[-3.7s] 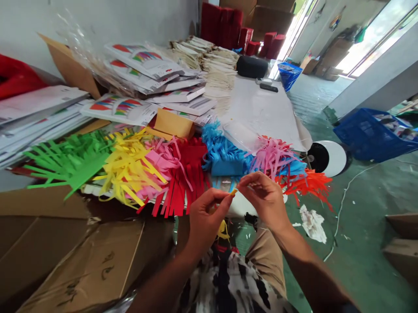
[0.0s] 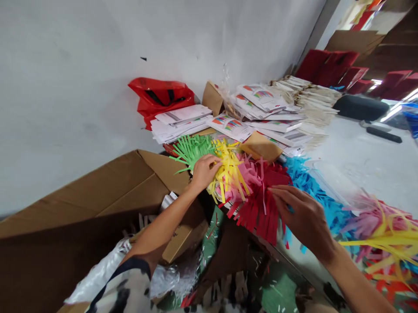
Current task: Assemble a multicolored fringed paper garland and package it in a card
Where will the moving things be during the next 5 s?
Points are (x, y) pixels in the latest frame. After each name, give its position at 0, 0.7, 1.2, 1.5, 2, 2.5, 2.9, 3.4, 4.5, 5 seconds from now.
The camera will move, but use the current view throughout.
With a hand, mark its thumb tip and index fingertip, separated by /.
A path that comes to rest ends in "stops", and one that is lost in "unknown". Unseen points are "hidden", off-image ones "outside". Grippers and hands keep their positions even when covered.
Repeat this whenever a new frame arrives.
yellow fringed tissue paper: (227, 165) (231, 154) (327, 197) (397, 267) outside outside (341, 286) (334, 279) (326, 267) (333, 271)
left hand: (221, 163)/(222, 164) (240, 120)/(239, 123) outside/(399, 175) outside outside outside/(385, 307) (324, 252)/(301, 236) (322, 293)/(342, 290) (311, 248)/(299, 249) (326, 259)/(338, 257)
right hand: (274, 196)/(266, 190) (260, 169)/(250, 165) unknown

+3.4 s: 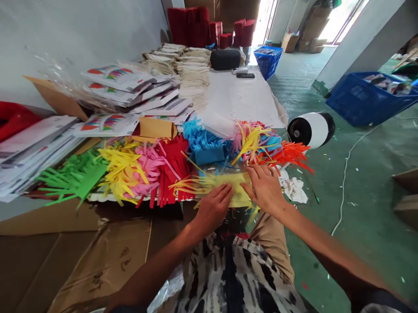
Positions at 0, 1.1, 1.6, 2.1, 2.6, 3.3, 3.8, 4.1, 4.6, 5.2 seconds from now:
left hand: (229, 202)/(237, 191) (217, 181)/(212, 188) (222, 182)/(227, 175) (226, 192)/(238, 189) (201, 188)/(204, 189) (231, 204)/(236, 194) (222, 196)/(225, 197) (221, 188)/(217, 191) (219, 185)/(215, 188) (219, 190)/(225, 191)
right hand: (242, 184)/(244, 172) (242, 186)/(245, 189) (243, 187)/(244, 187) (271, 189)/(262, 172) (246, 205)/(242, 186) (260, 196)/(254, 187) (245, 198)/(239, 196) (244, 190)/(245, 192) (242, 185)/(249, 192) (250, 197)/(242, 192)

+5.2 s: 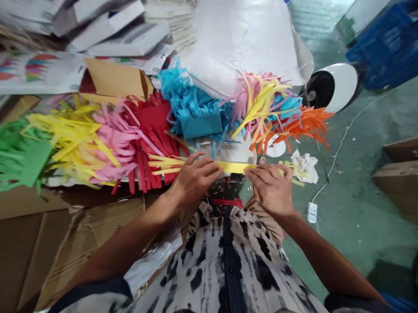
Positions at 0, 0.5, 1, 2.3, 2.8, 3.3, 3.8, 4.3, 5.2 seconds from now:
left hand: (216, 172)/(223, 172) (225, 174)/(230, 175) (232, 172)/(228, 171) (227, 170)/(232, 167) (213, 170)/(220, 168) (229, 166)/(229, 167) (222, 162)/(217, 162) (222, 166)/(231, 167) (227, 166)/(224, 171)
right hand: (253, 178)/(243, 173) (259, 177)/(251, 174) (242, 170)/(241, 172) (243, 173)/(235, 169) (259, 176)/(250, 170) (243, 168)/(242, 168) (244, 161)/(248, 164) (244, 168)/(238, 165) (237, 167)/(238, 172)

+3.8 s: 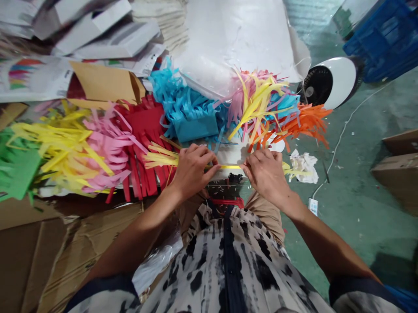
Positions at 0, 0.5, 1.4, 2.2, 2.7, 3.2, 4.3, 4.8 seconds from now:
yellow fringed tissue paper: (229, 166) (231, 166) (231, 167) (224, 198) (216, 186) (192, 190) (179, 183) (187, 214)
left hand: (219, 165)/(214, 165) (219, 169)/(229, 170) (224, 170)/(222, 174) (238, 192)/(232, 194) (215, 157)/(210, 155) (210, 163)/(207, 168) (183, 158)/(185, 162) (200, 192)/(197, 191)
right hand: (242, 163)/(247, 166) (242, 170)/(236, 168) (235, 170)/(236, 174) (235, 173)/(227, 175) (218, 175)/(209, 169) (202, 151)/(206, 154) (211, 83)/(211, 85) (200, 180)/(207, 171)

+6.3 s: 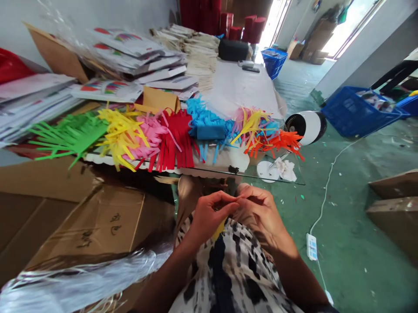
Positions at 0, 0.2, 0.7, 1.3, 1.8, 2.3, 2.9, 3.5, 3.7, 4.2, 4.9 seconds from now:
yellow fringed tissue paper: (219, 226) (218, 216) (216, 192) (216, 186) (241, 145) (254, 123) stops
green fringed tissue paper: (75, 135) (75, 135) (75, 135) (75, 135) (75, 135) (74, 132) (67, 124) (88, 130) (87, 132) (79, 120) (139, 106)
left hand: (240, 205)/(238, 203) (234, 199)/(232, 196) (230, 189)/(221, 187) (223, 175)/(224, 186) (110, 145)/(118, 145) (89, 142)/(90, 141) (44, 96)/(50, 101) (88, 124)/(92, 127) (77, 123)/(82, 129) (51, 83)/(60, 87) (152, 117)/(161, 132)
right hand: (237, 199)/(239, 204) (234, 189)/(234, 193) (228, 188)/(227, 189) (229, 166)/(224, 166) unknown

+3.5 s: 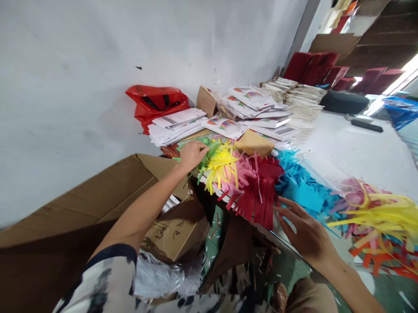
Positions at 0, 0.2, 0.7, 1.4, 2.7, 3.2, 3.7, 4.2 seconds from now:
green fringed tissue paper: (204, 152) (202, 153) (206, 147) (342, 223) outside outside outside outside
left hand: (208, 151)/(208, 152) (203, 147)/(202, 151) (209, 125)/(210, 127) (344, 242)/(348, 264) (369, 279)/(352, 264) (375, 286)/(358, 277) (391, 289)/(371, 278) (377, 294)/(352, 274)
right hand: (282, 216)/(273, 210) (283, 217)/(274, 212) (285, 222)/(274, 215) (403, 269)/(397, 214) outside outside outside/(368, 294) outside

